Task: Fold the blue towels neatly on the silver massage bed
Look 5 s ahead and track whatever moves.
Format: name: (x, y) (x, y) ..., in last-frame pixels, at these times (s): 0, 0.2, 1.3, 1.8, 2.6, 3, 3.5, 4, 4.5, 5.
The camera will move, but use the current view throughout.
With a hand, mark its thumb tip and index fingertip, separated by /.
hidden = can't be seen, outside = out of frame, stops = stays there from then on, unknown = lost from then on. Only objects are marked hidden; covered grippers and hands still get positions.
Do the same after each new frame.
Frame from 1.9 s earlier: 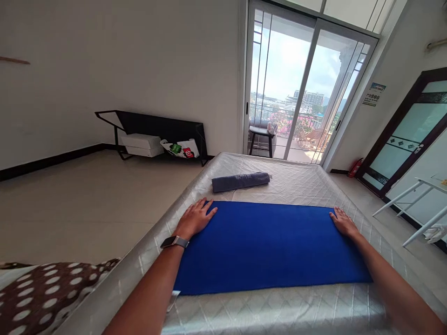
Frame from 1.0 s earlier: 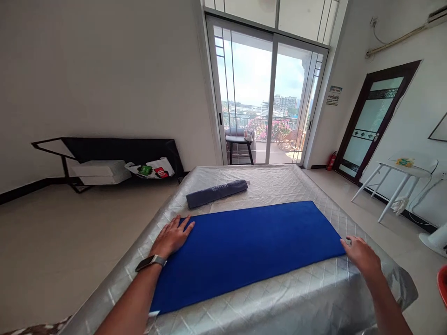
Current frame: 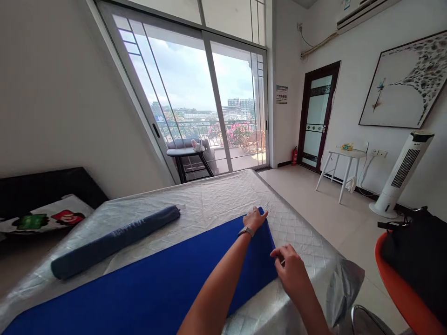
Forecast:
blue towel: (168, 287) (160, 286) (160, 307) (149, 312) (146, 323) (125, 331) (69, 327) (193, 255) (219, 260) (203, 284)
left hand: (264, 211)/(261, 208) (255, 210)/(252, 207) (16, 321)/(13, 326) (8, 310)/(3, 320) outside outside unknown
right hand: (279, 256)/(268, 255) (264, 265)/(251, 264) unknown

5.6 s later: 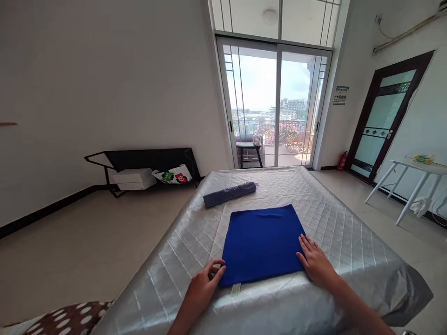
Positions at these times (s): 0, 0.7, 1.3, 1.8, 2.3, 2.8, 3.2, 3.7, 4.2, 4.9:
left hand: (227, 264)/(227, 265) (229, 269)/(223, 271) (227, 272)/(223, 274) (240, 238)/(241, 239) (273, 221)/(272, 212) (233, 218)/(234, 213) (227, 216)/(225, 219) (229, 215)/(229, 218) (231, 210)/(235, 208) (240, 219)/(237, 212)
right hand: (297, 251)/(296, 237) (294, 252)/(293, 238) (288, 228)/(287, 218) (282, 215)/(283, 208) (283, 215)/(284, 207) (284, 214)/(285, 207) (294, 207)/(294, 206) (291, 206)/(292, 207) (288, 201)/(289, 202) (280, 210)/(282, 203)

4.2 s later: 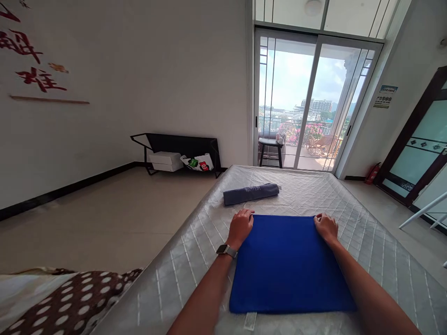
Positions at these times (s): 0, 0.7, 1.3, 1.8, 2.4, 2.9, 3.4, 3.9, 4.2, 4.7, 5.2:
left hand: (251, 215)/(255, 212) (259, 227)/(256, 216) (313, 227)/(310, 218) (258, 223)/(251, 214) (263, 223)/(254, 214) (303, 245)/(300, 228) (272, 230)/(262, 219) (263, 224)/(252, 214) (263, 224)/(252, 215) (269, 225)/(260, 214) (316, 264)/(315, 247)
right hand: (316, 216)/(316, 216) (306, 225)/(308, 216) (307, 228)/(305, 216) (306, 225)/(308, 216) (309, 232)/(310, 222) (308, 234)/(311, 223) (307, 233)/(310, 223) (309, 233)/(312, 222) (316, 248)/(317, 233) (318, 265)/(317, 247) (316, 268)/(314, 248)

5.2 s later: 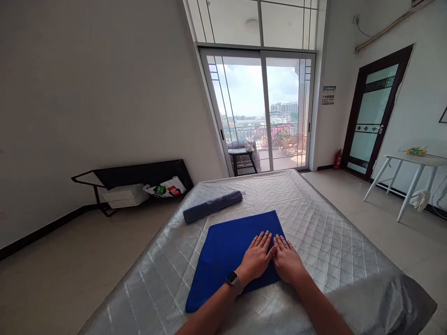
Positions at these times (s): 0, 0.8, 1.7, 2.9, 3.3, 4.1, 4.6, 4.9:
left hand: (274, 249)/(275, 236) (218, 274)/(213, 257) (271, 261)/(270, 244) (222, 284)/(221, 266) (238, 271)/(240, 256) (222, 257)/(211, 247) (216, 260)/(208, 250) (232, 256)/(225, 243)
right hand: (272, 252)/(272, 237) (275, 262)/(280, 245) (274, 264)/(278, 246) (273, 253)/(279, 237) (271, 252)/(276, 238) (272, 255)/(277, 239) (265, 223)/(269, 214) (266, 224)/(271, 215)

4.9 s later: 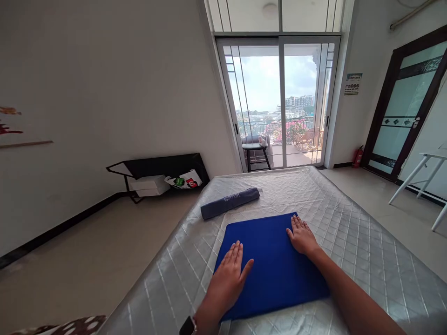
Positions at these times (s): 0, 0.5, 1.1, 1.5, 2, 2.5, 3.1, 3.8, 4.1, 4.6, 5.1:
left hand: (251, 260)/(243, 244) (286, 229)/(278, 220) (238, 229)/(229, 223) (236, 229)/(228, 222) (289, 227)/(284, 218) (237, 231)/(232, 223) (241, 229)/(233, 222) (237, 230)/(229, 222) (297, 264)/(294, 244) (235, 287)/(235, 265) (217, 321)/(219, 313)
right hand: (286, 227)/(291, 217) (289, 228)/(292, 217) (289, 224)/(294, 213) (286, 221)/(290, 211) (286, 222)/(289, 212) (286, 220)/(289, 211) (289, 223)/(291, 212) (296, 270)/(298, 249) (298, 271)/(298, 250) (297, 270)/(299, 249) (324, 296)/(316, 295)

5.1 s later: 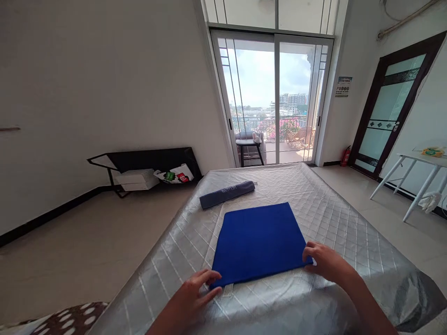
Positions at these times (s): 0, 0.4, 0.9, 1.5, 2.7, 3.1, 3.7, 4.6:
blue towel: (259, 240) (260, 239) (257, 237) (260, 235) (273, 261) (293, 262) (286, 174) (282, 180)
left hand: (220, 287)/(221, 284) (221, 285)/(223, 287) (219, 285)/(222, 284) (211, 275)/(217, 268) (204, 292)/(212, 292) (195, 259)/(210, 248) (252, 155)/(255, 159) (256, 196)/(260, 192)
right hand: (309, 265)/(302, 265) (312, 264)/(305, 266) (307, 244)/(302, 248) (309, 239)/(305, 237) (345, 237)/(333, 229) unknown

